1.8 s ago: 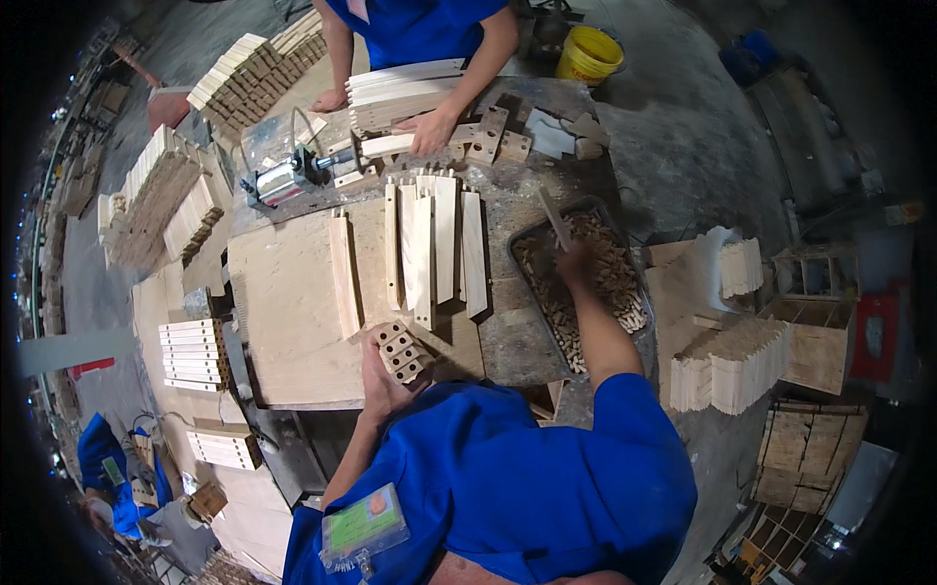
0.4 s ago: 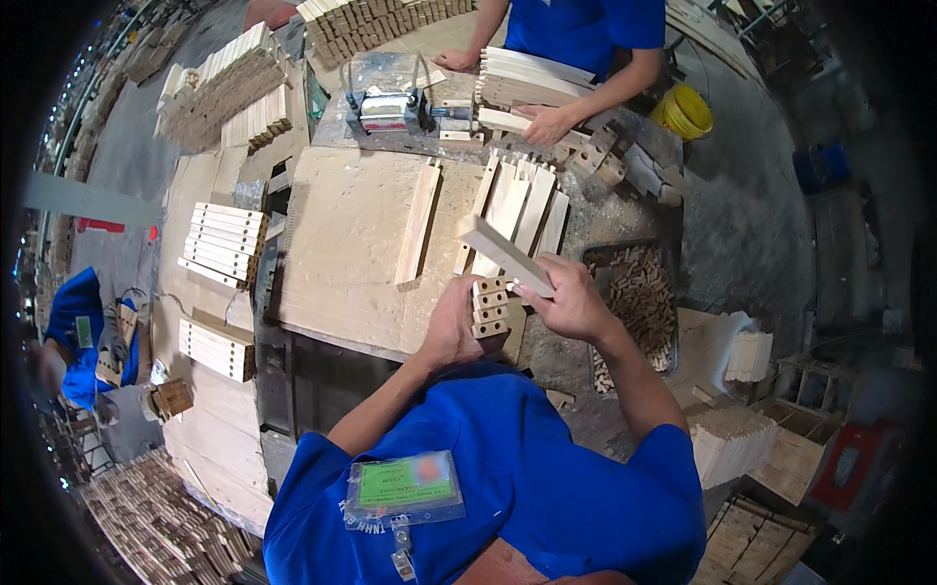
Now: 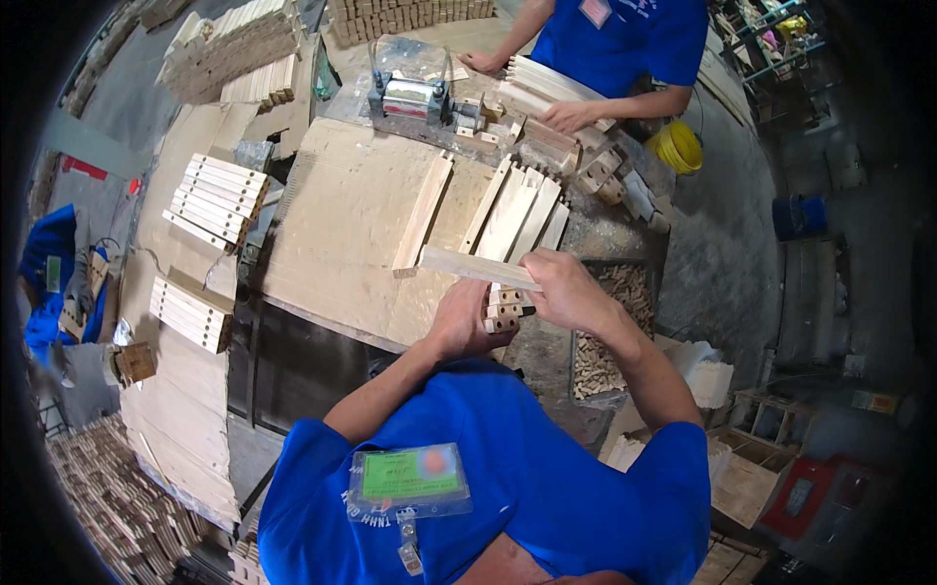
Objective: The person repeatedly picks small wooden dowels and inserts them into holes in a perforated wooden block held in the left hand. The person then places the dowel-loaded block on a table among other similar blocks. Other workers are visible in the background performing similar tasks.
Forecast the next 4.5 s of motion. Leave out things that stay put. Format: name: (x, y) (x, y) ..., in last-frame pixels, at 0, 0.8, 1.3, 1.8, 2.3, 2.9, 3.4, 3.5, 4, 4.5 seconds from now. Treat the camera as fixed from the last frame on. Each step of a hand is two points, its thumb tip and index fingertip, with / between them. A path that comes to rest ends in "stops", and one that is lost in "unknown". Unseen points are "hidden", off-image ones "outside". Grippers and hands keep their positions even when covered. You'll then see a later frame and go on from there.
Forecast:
wooden striking stick: (480, 269) (528, 233) (477, 277) (503, 229) (562, 237) (493, 223) (492, 194) (496, 184) (580, 300) (606, 271)
bundle of drilled wooden slats: (504, 309) (503, 300) (505, 305) (493, 296) (454, 285) (472, 295) (425, 294) (433, 296) (437, 302) (455, 301)
wooden slat with dowels: hidden hidden hidden hidden hidden hidden (454, 255) (455, 248) (490, 206) (490, 206)
left hand: (511, 327)/(504, 276) (511, 325)/(499, 274) (512, 325)/(501, 282) (501, 319)/(488, 267) (472, 312)/(452, 256) (486, 319)/(465, 260) (451, 307)/(434, 274) (455, 311)/(441, 274) (458, 310)/(446, 276) (471, 310)/(465, 280)
right hand: (527, 283)/(529, 274) (542, 267)/(548, 261) (524, 278)/(520, 270) (529, 259)/(536, 246) (542, 300)/(549, 288) (481, 273)/(485, 262) (471, 241)/(479, 235) (473, 233)/(481, 223) (572, 312)/(576, 322) (597, 295)/(601, 296)

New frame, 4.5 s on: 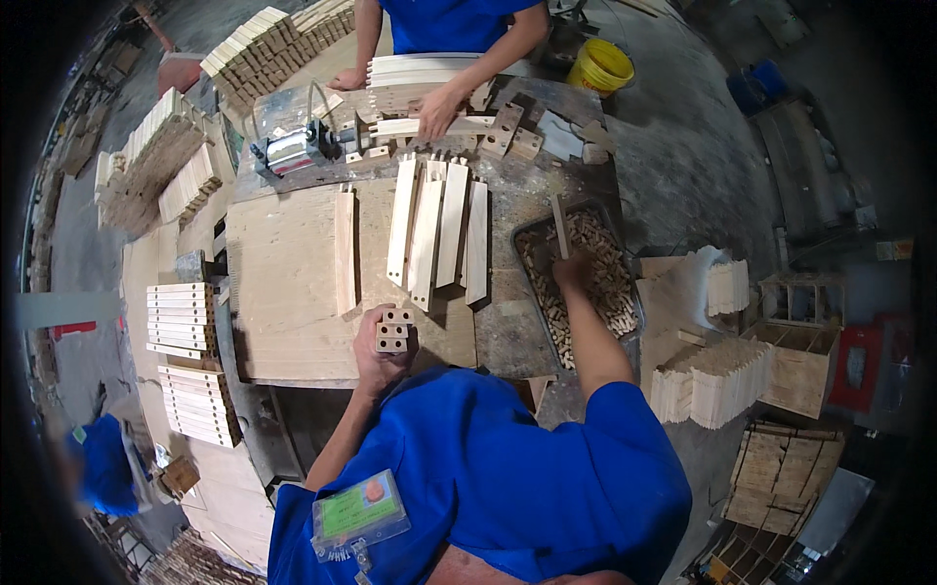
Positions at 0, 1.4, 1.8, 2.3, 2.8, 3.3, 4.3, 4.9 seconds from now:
wooden striking stick: (559, 227) (541, 235) (436, 267) (403, 305) (447, 229) (403, 284) (364, 304) (348, 299)
bundle of drilled wooden slats: (392, 331) (410, 327) (416, 323) (425, 329) (411, 321) stops
left hand: (412, 332)/(393, 307) (425, 333)/(410, 304) (431, 333)/(414, 303) (438, 337)/(417, 306) (427, 330)/(402, 299) stops
right hand: (558, 255)/(565, 254) (521, 265)/(525, 271) (447, 305)/(452, 297) (449, 315)/(445, 303) (458, 285)/(464, 270) (429, 299)/(433, 283) (403, 299)/(392, 289) (391, 303)/(380, 287)

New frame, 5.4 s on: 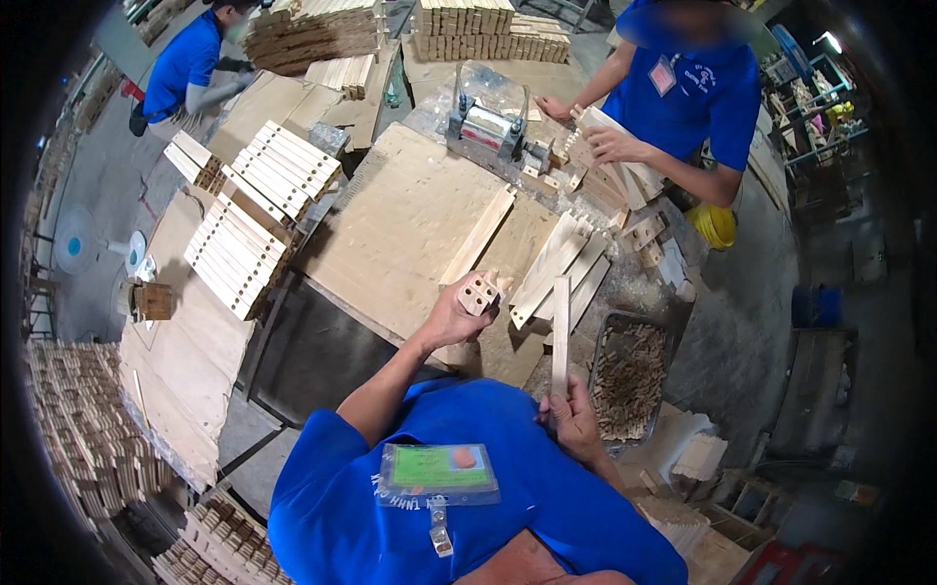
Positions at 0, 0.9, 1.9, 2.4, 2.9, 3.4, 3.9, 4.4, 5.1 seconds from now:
wooden striking stick: (561, 339) (641, 295) (632, 355) (624, 336) (621, 325) (617, 327) (653, 340) (534, 321) (549, 303)
bundle of drilled wooden slats: (479, 295) (474, 298) (503, 321) (503, 303) (516, 336) (519, 342) (527, 343) (535, 349) (553, 348)
left hand: (494, 314)/(497, 284) (490, 321)/(493, 291) (525, 337)/(527, 299) (525, 317)/(524, 285) (530, 345)/(539, 316) (530, 355)/(541, 325) (533, 357)/(547, 331) (546, 360)/(555, 331) (554, 362)/(565, 335)
right hand: (552, 394)/(549, 374) (568, 344)/(576, 324) (622, 366)/(616, 372) (603, 351)/(609, 354) (601, 347)/(610, 348) (598, 351)/(601, 353) (610, 363)/(609, 358) (570, 357)/(572, 348) (572, 352)/(579, 349)

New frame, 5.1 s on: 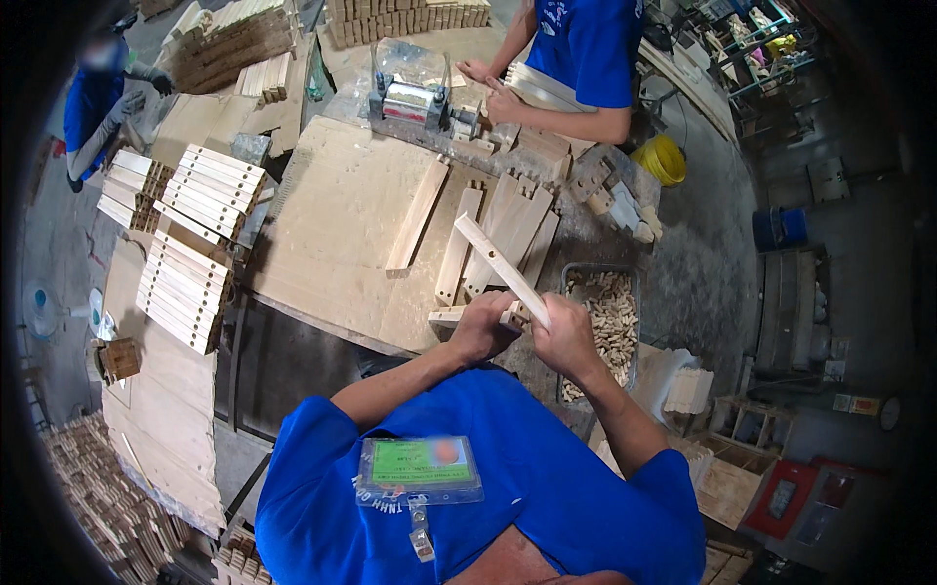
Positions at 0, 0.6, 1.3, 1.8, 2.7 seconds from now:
wooden striking stick: (502, 271) (559, 253) (476, 284) (500, 252) (495, 210)
bundle of drilled wooden slats: (515, 316) (500, 307) (507, 317) (510, 311) (463, 271)
left hand: (519, 329)/(525, 300) (511, 323)/(509, 291) (515, 324)/(514, 300) (522, 318)/(520, 297) (481, 283)/(475, 261)
right hand: (535, 317)/(542, 313) (547, 308)/(546, 301) (525, 310)/(530, 302) (523, 299)/(531, 296) (499, 262)/(499, 255)

